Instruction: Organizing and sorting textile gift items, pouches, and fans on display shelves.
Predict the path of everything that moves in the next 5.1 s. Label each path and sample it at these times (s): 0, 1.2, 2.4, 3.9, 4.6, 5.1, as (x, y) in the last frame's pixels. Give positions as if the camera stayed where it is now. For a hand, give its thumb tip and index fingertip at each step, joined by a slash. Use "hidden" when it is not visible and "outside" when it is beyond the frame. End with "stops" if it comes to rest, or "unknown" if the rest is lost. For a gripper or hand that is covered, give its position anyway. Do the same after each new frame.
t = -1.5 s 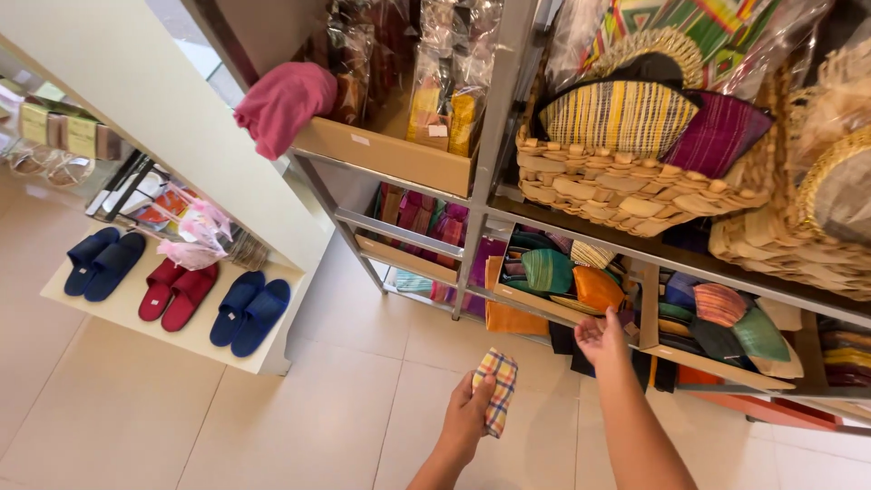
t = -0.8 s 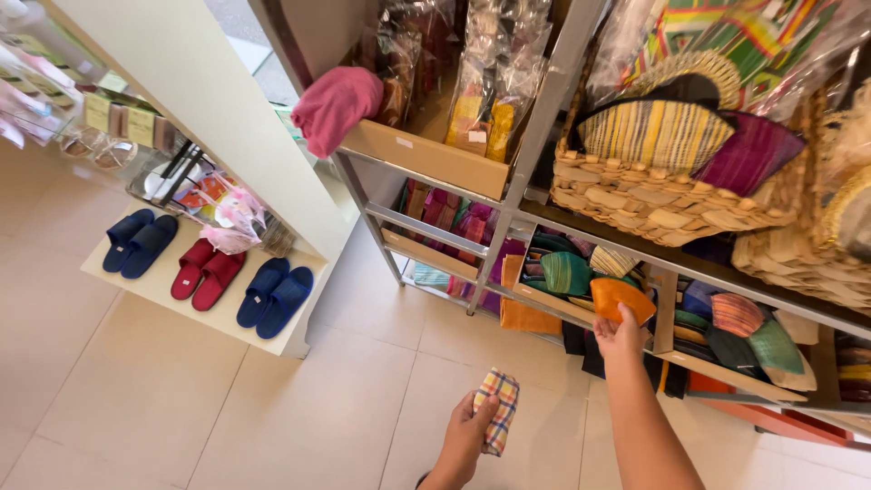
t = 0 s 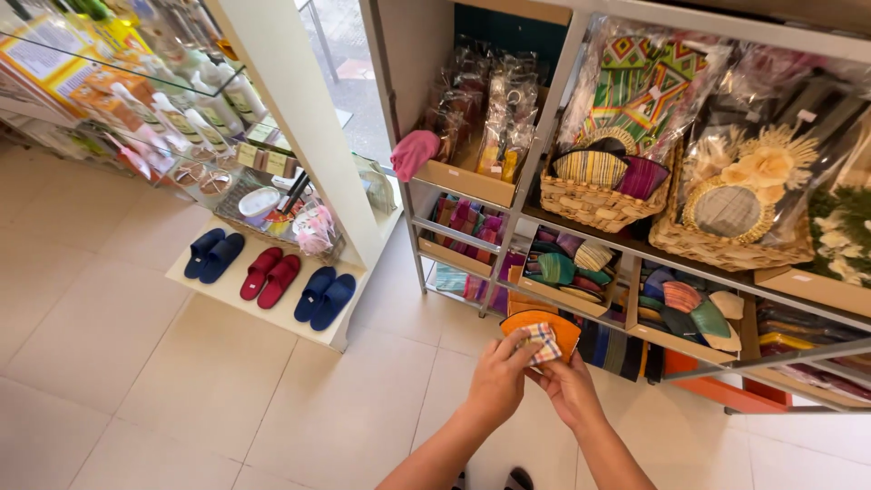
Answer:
plaid cloth: (540, 343) (527, 368) (584, 262) (584, 195) (550, 281) (514, 333)
orange fan-shaped pouch: (540, 329) (527, 325) (607, 308) (617, 145) (599, 145) (599, 145)
left hand: (520, 366)/(538, 345) (497, 377)/(520, 362) (580, 262)/(591, 257) (583, 195)/(581, 184) (549, 281)/(552, 275) (511, 329)/(514, 331)
right hand: (547, 354)/(553, 334) (534, 354)/(544, 328) (641, 290)/(625, 285) (635, 153)/(658, 137) (587, 308)/(582, 302) (554, 332)/(546, 335)

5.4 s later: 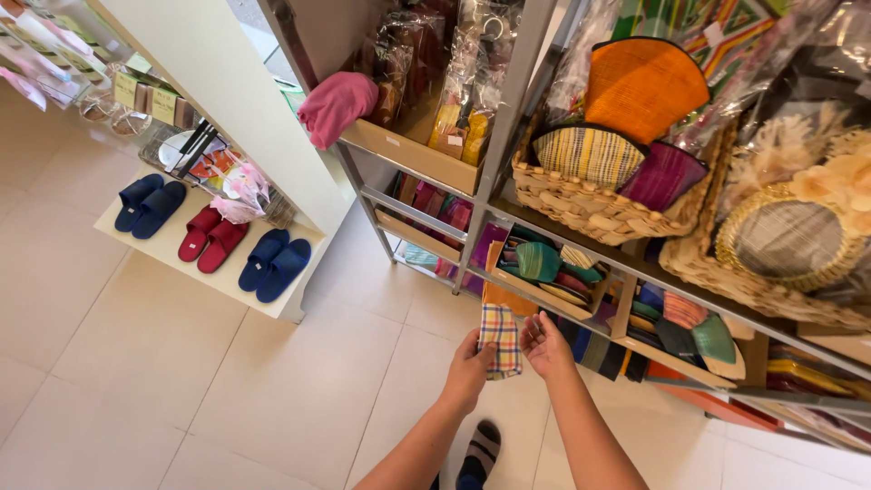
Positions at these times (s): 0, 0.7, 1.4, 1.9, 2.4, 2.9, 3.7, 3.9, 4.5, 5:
plaid cloth: (499, 340) (492, 349) (504, 365) (549, 356) (576, 409) (627, 476) (592, 430) (585, 421) (564, 385) (536, 364)
green fan-shaped pouch: (538, 261) (543, 272) (532, 312) (535, 368) (574, 375) (607, 367) (582, 384) (625, 370) (636, 360) (664, 354)
left hand: (493, 343)/(497, 331) (485, 351)/(489, 339) (499, 367)/(504, 358) (515, 379)/(541, 356) (532, 421)/(552, 397) (562, 470)/(608, 461) (608, 432)/(649, 429) (571, 412)/(598, 390) (549, 382)/(568, 364) (522, 363)/(534, 335)
right hand: (543, 313)/(536, 317) (545, 274)/(532, 285) (536, 319)/(536, 317) (525, 394)/(544, 359) (574, 429)/(586, 385) (615, 425)/(638, 391) (670, 445)/(640, 441) (711, 450)/(685, 431) (694, 456)/(690, 431) (713, 432)/(717, 423)

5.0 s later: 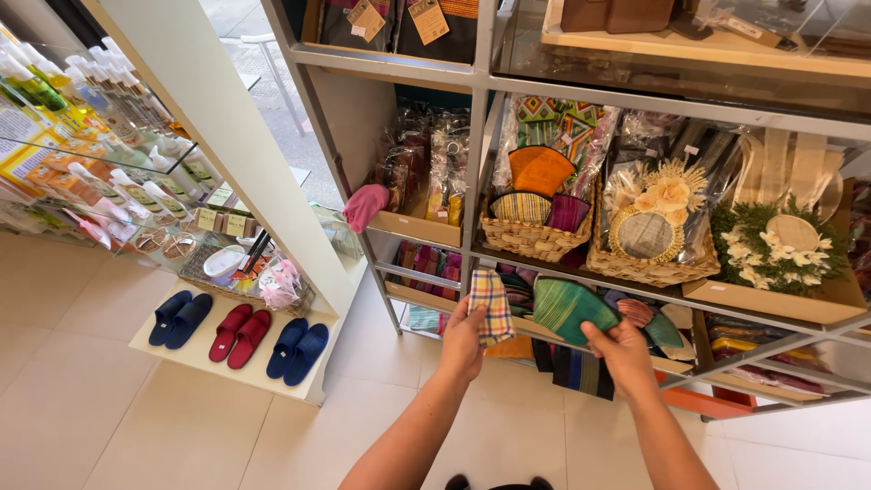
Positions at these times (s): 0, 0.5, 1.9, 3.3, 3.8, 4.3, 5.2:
plaid cloth: (490, 306) (524, 265) (540, 217) (528, 374) (513, 288) (511, 260) (509, 269)
green fan-shaped pouch: (573, 310) (598, 255) (573, 215) stops
small purple striped pouch: (529, 275) (529, 275) (529, 275) (529, 275) (529, 275) (527, 277) (527, 295)
left hand: (482, 306)/(486, 292) (519, 269)/(521, 252) (537, 223)/(527, 208) (528, 371)/(528, 372) (514, 296)/(523, 291) (526, 269)/(517, 266) (520, 278)/(514, 278)
right hand: (587, 325)/(593, 325) (613, 264)/(620, 263) (598, 209)/(597, 193) (563, 354)/(560, 354) (564, 303)/(566, 300) (552, 280)/(567, 273) (571, 290)/(575, 285)

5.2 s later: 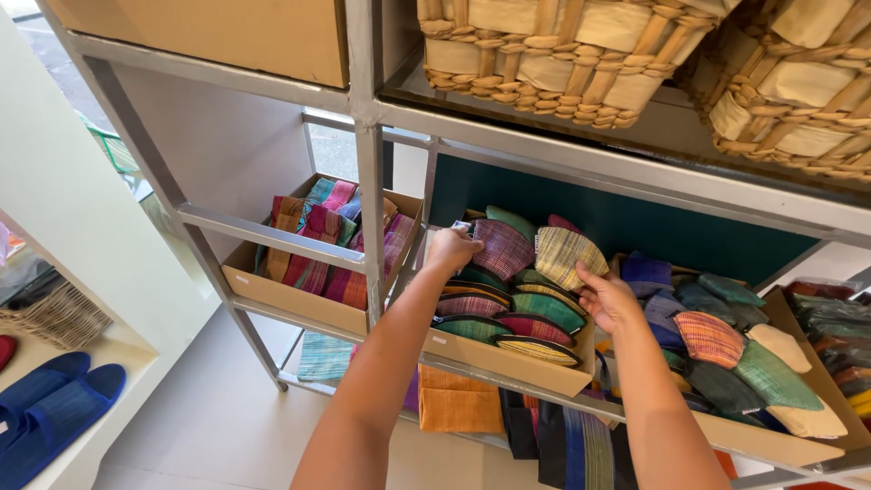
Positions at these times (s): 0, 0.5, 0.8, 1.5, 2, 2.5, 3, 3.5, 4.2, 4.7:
plaid cloth: (461, 227) (456, 233) (452, 234) (458, 233) (459, 243) (470, 255) (476, 291) (554, 392) (586, 15) (692, 354)
small cream striped pouch: (568, 257) (566, 267) (566, 270) (557, 267) (559, 279) (559, 284) (568, 281) stops
left hand: (483, 244)/(471, 249) (477, 245)/(467, 249) (473, 242)/(463, 246) (481, 249)/(470, 249) (487, 251)/(475, 247) (494, 269)/(487, 261) (485, 310)/(498, 289) (546, 332)/(530, 306) (565, 3)/outside (720, 248)/(703, 316)
right hand: (580, 266)/(582, 263) (578, 272)/(591, 269) (574, 266)/(603, 260) (565, 251)/(590, 250) (587, 256)/(596, 251) (593, 256)/(603, 253) (580, 303)/(585, 293) (580, 389)/(565, 373) outside (672, 274)/(629, 321)

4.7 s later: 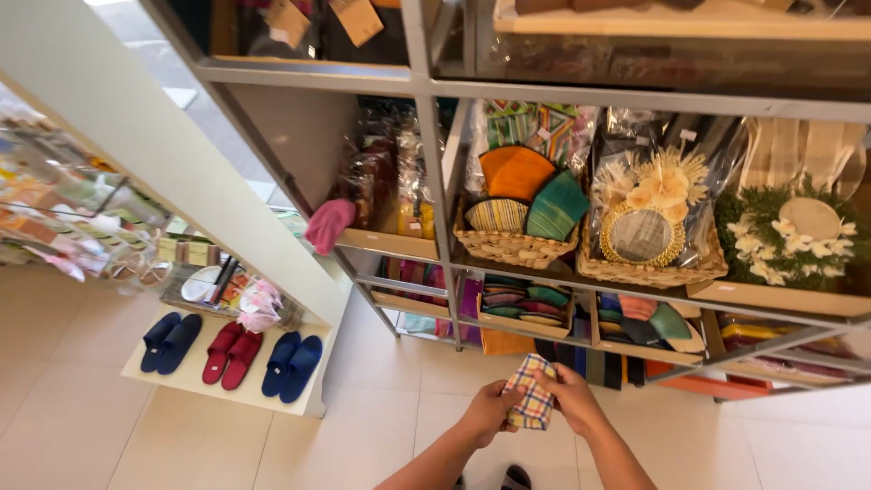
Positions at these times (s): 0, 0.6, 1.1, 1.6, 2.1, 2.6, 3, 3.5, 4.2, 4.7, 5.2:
plaid cloth: (531, 392) (526, 352) (524, 333) (548, 331) (579, 337) (517, 339) (557, 352) (553, 393) (533, 373) (533, 319) (547, 252)
left hand: (523, 388)/(527, 391) (522, 350)/(527, 348) (510, 333)/(515, 328) (532, 334)/(538, 329) (560, 339)/(568, 330) (509, 351)/(515, 343) (556, 367)/(554, 357) (545, 400)/(551, 407) (508, 367)/(514, 389) (522, 336)/(509, 300) (549, 252)/(544, 256)
right hand: (536, 372)/(534, 375) (538, 346)/(539, 341) (542, 348)/(543, 341) (558, 353)/(555, 349) (577, 355)/(573, 352) (578, 360)/(569, 358) (597, 370)/(588, 366) (566, 392)/(551, 392) (553, 363)/(544, 355) (547, 322)/(537, 313) (577, 240)/(573, 232)

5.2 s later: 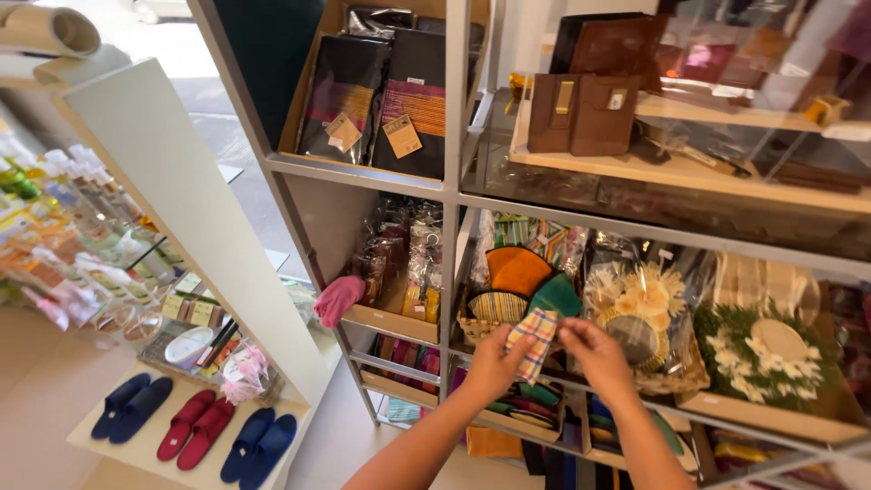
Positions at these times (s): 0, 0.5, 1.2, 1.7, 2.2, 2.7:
plaid cloth: (532, 342) (525, 326) (533, 318) (520, 454) outside outside
green fan-shaped pouch: (557, 295) (549, 307) (579, 322) (562, 398) (545, 428) (563, 479)
left hand: (534, 341)/(529, 345) (527, 320)/(528, 314) (527, 335)/(534, 313) (491, 463)/(513, 449) outside outside
right hand: (565, 333)/(561, 324) (554, 308)/(571, 265) (592, 321)/(595, 303) (563, 434)/(566, 418) (534, 485)/(538, 464) outside

